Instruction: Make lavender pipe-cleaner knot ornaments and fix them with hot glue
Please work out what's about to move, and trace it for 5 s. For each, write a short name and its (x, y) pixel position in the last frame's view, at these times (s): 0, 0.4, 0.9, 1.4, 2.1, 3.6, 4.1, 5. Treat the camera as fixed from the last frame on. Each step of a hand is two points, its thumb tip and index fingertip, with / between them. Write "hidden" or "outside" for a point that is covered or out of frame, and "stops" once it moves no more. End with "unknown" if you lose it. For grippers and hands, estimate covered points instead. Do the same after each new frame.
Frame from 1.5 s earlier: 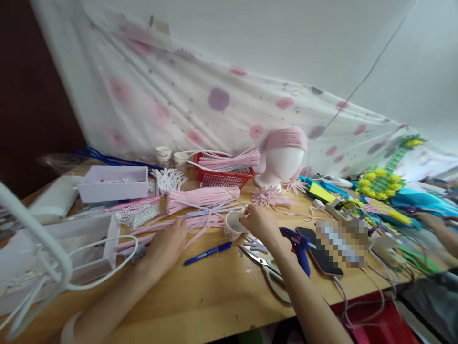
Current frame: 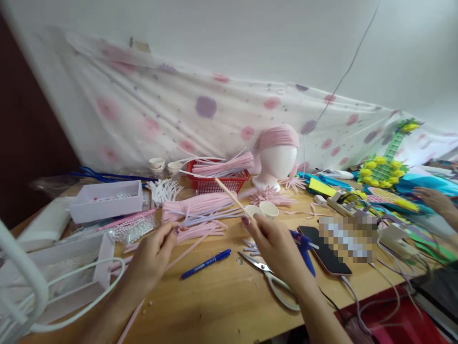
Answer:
wooden stick: (235, 200) (194, 294) (214, 294) (247, 329) hidden (218, 284) (202, 280) (215, 313)
lavender pipe cleaner: (204, 219) (208, 290) (204, 291) outside (210, 294) (216, 287) (213, 287) (209, 317)
left hand: (177, 230)/(184, 229) (195, 283)/(201, 286) (199, 290)/(199, 306) outside (194, 309)/(189, 336) (188, 278)/(196, 300) (191, 281)/(198, 301) (180, 296)/(183, 324)
right hand: (244, 217)/(258, 239) (225, 271)/(212, 289) (217, 276)/(227, 292) (238, 312)/(239, 335) (220, 274)/(219, 293) (219, 267)/(221, 285) (215, 286)/(216, 305) (216, 269)/(222, 290)

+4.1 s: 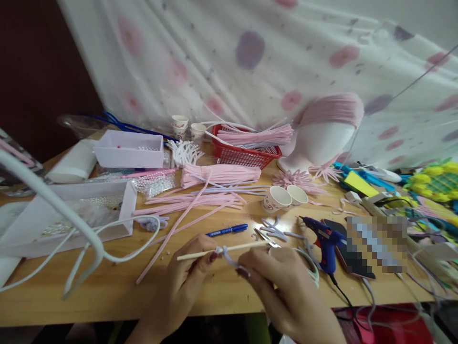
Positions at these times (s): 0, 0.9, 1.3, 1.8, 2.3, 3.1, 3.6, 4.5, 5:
wooden stick: (223, 250) (241, 290) (217, 238) (228, 241) (227, 244) (228, 232) (229, 231) (234, 246) (244, 249)
lavender pipe cleaner: (228, 256) (226, 282) (222, 239) (222, 242) (225, 244) (226, 232) (227, 231) (231, 245) (230, 245)
left hand: (213, 250)/(217, 269) (207, 266)/(204, 287) (215, 242)/(215, 254) (211, 233)/(204, 253) (214, 241)/(213, 241) (226, 237)/(220, 242) (231, 240)/(221, 241) (234, 243)/(228, 250) (224, 239)/(217, 249)
right hand: (241, 263)/(239, 280) (246, 247)/(247, 268) (231, 256)/(233, 274) (244, 248)/(237, 272) (252, 239)/(244, 273) (247, 227)/(230, 237) (235, 230)/(238, 254) (236, 242)/(216, 241) (239, 251)/(234, 252)

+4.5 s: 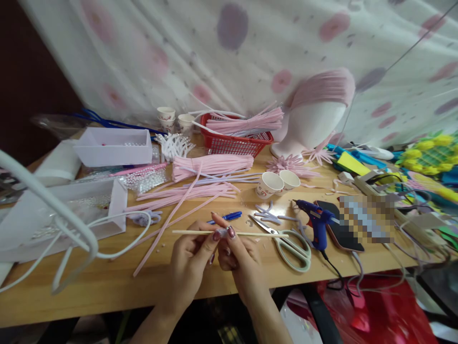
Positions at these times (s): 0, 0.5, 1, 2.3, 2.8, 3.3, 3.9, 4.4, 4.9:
wooden stick: (225, 233) (235, 235) (232, 235) (232, 235) (232, 224) (231, 222) (222, 230) (201, 250) (200, 231)
lavender pipe cleaner: (223, 232) (220, 233) (226, 234) (228, 236) (228, 224) (232, 222) (234, 228) (233, 238) (285, 224)
left hand: (224, 230)/(220, 237) (213, 227)/(209, 237) (217, 231)/(219, 238) (224, 237)/(228, 236) (228, 226)/(222, 224) (228, 225)/(227, 222) (222, 233)/(229, 228) (216, 245)/(225, 241) (165, 246)/(171, 239)
right hand: (226, 228)/(208, 230) (229, 237)/(226, 239) (239, 234)/(230, 237) (243, 232)/(242, 258) (244, 220)/(239, 239) (238, 218)/(230, 230) (228, 224)/(229, 240) (213, 236)/(222, 251) (273, 212)/(279, 234)

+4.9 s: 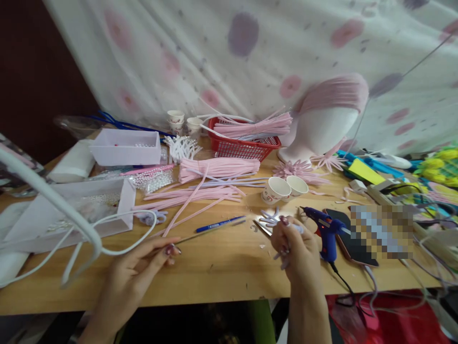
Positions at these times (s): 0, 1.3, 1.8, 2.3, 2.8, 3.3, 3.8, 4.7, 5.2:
wooden stick: (204, 233) (196, 225) stops
lavender pipe cleaner: (292, 232) (227, 279) (233, 269) (229, 263) (231, 252) (234, 253) (233, 254) (230, 253) (227, 254)
left hand: (170, 246)/(176, 240) (230, 288)/(227, 280) (230, 273)/(239, 264) (224, 266)/(232, 265) (231, 261)/(229, 250) (236, 263)/(228, 247) (233, 266)/(224, 256) (228, 261)/(223, 257) (222, 254)/(217, 252)
right hand: (280, 218)/(285, 242) (226, 278)/(227, 298) (232, 260)/(236, 288) (246, 241)/(238, 257) (257, 275)/(245, 279) (242, 264)/(244, 271) (244, 272)/(235, 274) (236, 268)/(230, 273) (236, 267)/(229, 273)

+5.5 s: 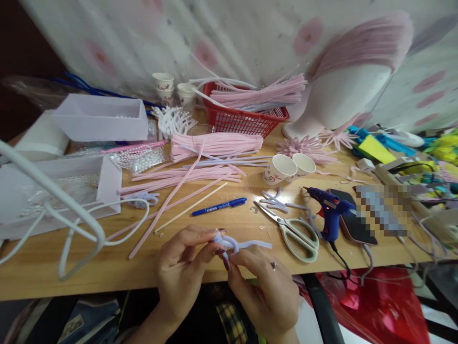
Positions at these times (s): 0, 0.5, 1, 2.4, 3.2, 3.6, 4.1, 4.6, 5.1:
lavender pipe cleaner: (225, 242) (228, 240) (230, 243) (225, 239) (228, 260) (227, 264) (226, 253) (231, 245) (232, 258)
left hand: (222, 243)/(214, 240) (229, 245)/(220, 236) (230, 248)/(224, 241) (219, 234)/(221, 235) (229, 247)/(231, 246) (227, 254)/(225, 258) (229, 250)/(223, 253) (229, 239)/(223, 247) (234, 252)/(227, 255)
right hand: (232, 256)/(225, 267) (236, 255)/(227, 257) (237, 256)/(229, 258) (236, 253)/(229, 256) (231, 235)/(236, 262) (243, 231)/(246, 259) (262, 224)/(258, 251) (236, 244)/(238, 273) (237, 247)/(240, 276)

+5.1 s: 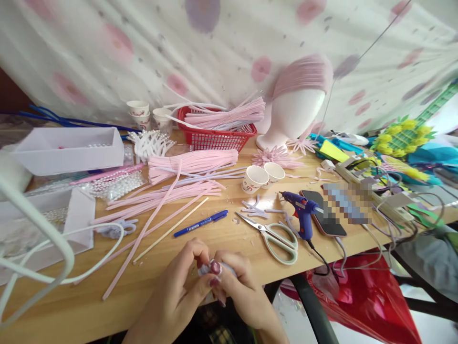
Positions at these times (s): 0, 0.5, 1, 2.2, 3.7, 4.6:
lavender pipe cleaner: (212, 274) (216, 286) (210, 271) (211, 251) (209, 243) (215, 245)
left hand: (214, 267)/(209, 271) (222, 285)/(217, 306) (207, 260)/(211, 288) (206, 238)/(214, 242) (200, 251)/(215, 239) (196, 250)/(217, 242)
right hand: (213, 261)/(221, 291) (217, 266)/(236, 290) (228, 249)/(240, 288) (210, 247)/(212, 275) (224, 250)/(217, 253) (222, 255)/(209, 255)

